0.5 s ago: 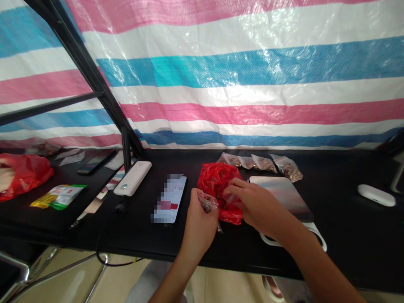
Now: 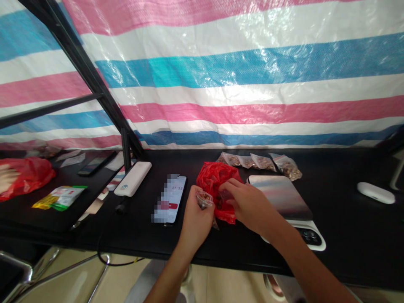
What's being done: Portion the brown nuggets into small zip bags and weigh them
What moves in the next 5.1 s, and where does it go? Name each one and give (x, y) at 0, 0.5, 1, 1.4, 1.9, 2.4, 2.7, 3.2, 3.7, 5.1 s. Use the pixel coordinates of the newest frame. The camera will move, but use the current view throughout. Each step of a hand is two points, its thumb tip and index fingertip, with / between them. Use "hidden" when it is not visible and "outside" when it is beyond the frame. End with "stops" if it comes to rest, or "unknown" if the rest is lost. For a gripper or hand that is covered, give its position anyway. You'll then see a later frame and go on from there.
small clear plastic cup: (224, 195) (222, 200) (217, 191) (208, 188) (218, 181) (218, 183) stops
small clear zip bag: (206, 204) (199, 205) (200, 201) (209, 202) (203, 199) (212, 195) (249, 187) (275, 189) (275, 189) (224, 200)
left hand: (209, 204)/(205, 198) (206, 199)/(199, 197) (204, 202)/(201, 196) (214, 204)/(210, 195) (206, 196)/(201, 192) (217, 195)/(204, 182) (247, 208)/(224, 176) (243, 209)/(248, 199) (249, 215)/(260, 216) (224, 198)/(226, 202)
right hand: (233, 201)/(221, 197) (230, 205)/(218, 200) (225, 194)/(216, 188) (223, 197)/(201, 193) (225, 187)/(211, 178) (231, 190)/(221, 198) (269, 178)/(271, 178) (297, 176)/(290, 171) (315, 174)/(306, 171) (222, 184)/(218, 176)

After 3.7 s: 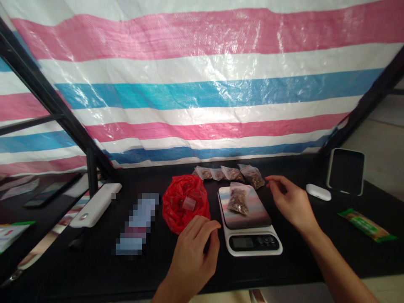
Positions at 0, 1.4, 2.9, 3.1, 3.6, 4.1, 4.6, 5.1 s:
small clear zip bag: (239, 199) (191, 218) (236, 205) (236, 205) (236, 205) (236, 206) (207, 213) (201, 213)
left hand: (213, 230)/(222, 230) (188, 216)/(196, 218) (202, 227)/(204, 208) (213, 237)/(223, 224) (219, 243)/(232, 234) (215, 228)/(225, 226) (200, 207)/(202, 209) (197, 205)/(200, 209)
right hand: (269, 182)/(264, 179) (188, 201)/(186, 193) (257, 184)/(255, 183) (268, 183)/(264, 183) (260, 184)/(255, 185) (245, 190)/(244, 191) (216, 200)/(217, 181) (210, 197)/(218, 175)

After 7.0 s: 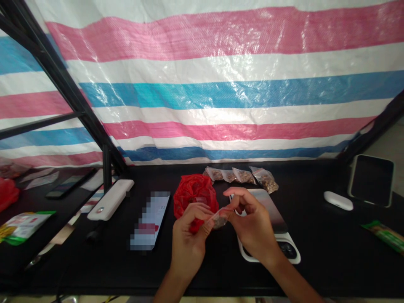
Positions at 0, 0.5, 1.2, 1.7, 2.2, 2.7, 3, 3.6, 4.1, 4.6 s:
red plastic bag: (194, 195) (194, 195) (194, 195) (194, 195) (194, 195) (198, 207) (197, 213) (201, 213) (209, 218) (209, 218)
small clear zip bag: (218, 220) (219, 223) (269, 177) (266, 180) (275, 180) (275, 180) (275, 180) (275, 180) (277, 177) (270, 176)
left hand: (214, 215)/(213, 224) (212, 216)/(211, 226) (176, 212)/(196, 213) (178, 214)/(197, 220) (182, 208)/(184, 202) (188, 207)/(184, 199) (188, 204)/(179, 198) (191, 229)/(198, 215) (218, 240)/(223, 229) (210, 207)/(201, 200)
right hand: (221, 207)/(225, 194) (219, 214)/(223, 199) (285, 171)/(293, 171) (272, 174)/(265, 173) (295, 178)/(290, 176) (217, 227)/(209, 216) (228, 218)/(213, 224) (253, 196)/(240, 185) (272, 173)/(273, 169) (264, 176)/(268, 176)

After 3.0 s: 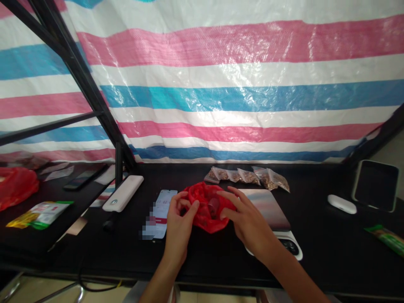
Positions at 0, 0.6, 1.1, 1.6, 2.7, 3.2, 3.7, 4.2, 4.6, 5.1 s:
small clear plastic cup: (213, 205) (213, 205) (213, 205) hidden (191, 183) (195, 186) stops
small clear zip bag: (278, 180) (278, 180) (282, 179) (275, 177) (275, 179) (282, 175) (238, 190) (224, 196) (225, 195) (220, 198)
left hand: (197, 199)/(188, 194) (198, 223)/(205, 211) (225, 233)/(230, 223) (217, 203)/(209, 197) (195, 182)/(190, 175) (190, 179)/(187, 178) (251, 201)/(245, 211) (224, 196)/(224, 212) (214, 197)/(217, 206) (219, 208)/(213, 190)
right hand: (234, 214)/(219, 219) (259, 194)/(246, 183) (277, 174)/(278, 171) (269, 177)/(272, 177) (271, 180)/(272, 178) (291, 171)/(288, 176) (243, 210)/(248, 210) (243, 193)/(241, 193) (236, 190)/(238, 180) (222, 202)/(219, 189)

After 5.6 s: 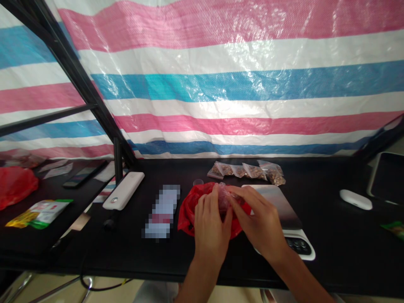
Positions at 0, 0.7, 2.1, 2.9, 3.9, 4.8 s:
small clear zip bag: (225, 197) (225, 197) (309, 201) stops
small clear zip bag: (275, 175) (275, 175) (250, 189) (226, 202) (229, 194) (226, 195)
left hand: (226, 205)/(218, 185) (218, 203)/(218, 188) (223, 212)/(226, 208) (234, 212)/(225, 218) (207, 199)/(206, 191) (224, 208)/(224, 187)
right hand: (231, 197)/(224, 192) (237, 196)/(227, 188) (257, 190)/(251, 184) (231, 216)/(227, 215) (236, 194)/(238, 181) (236, 199)/(230, 194)

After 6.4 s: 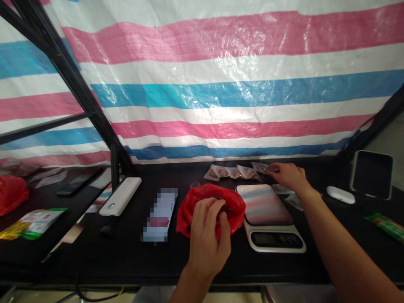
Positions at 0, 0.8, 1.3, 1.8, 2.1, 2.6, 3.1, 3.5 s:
small clear zip bag: (263, 169) (229, 191) (215, 193) (213, 195) (212, 192) (218, 201) (219, 197) (224, 194)
left hand: (220, 214)/(225, 203) (225, 194)/(224, 201) (220, 200)/(217, 208) (220, 203)/(222, 211) (216, 201)/(222, 210) (217, 209)/(221, 219) (205, 195)/(210, 205) (225, 207)/(217, 187)
right hand: (268, 169)/(269, 169) (246, 192)/(241, 190) (220, 209)/(218, 203) (223, 203)/(224, 207) (220, 207)/(220, 204) (227, 197)/(230, 203) (227, 188)/(227, 181) (224, 199)/(219, 184)

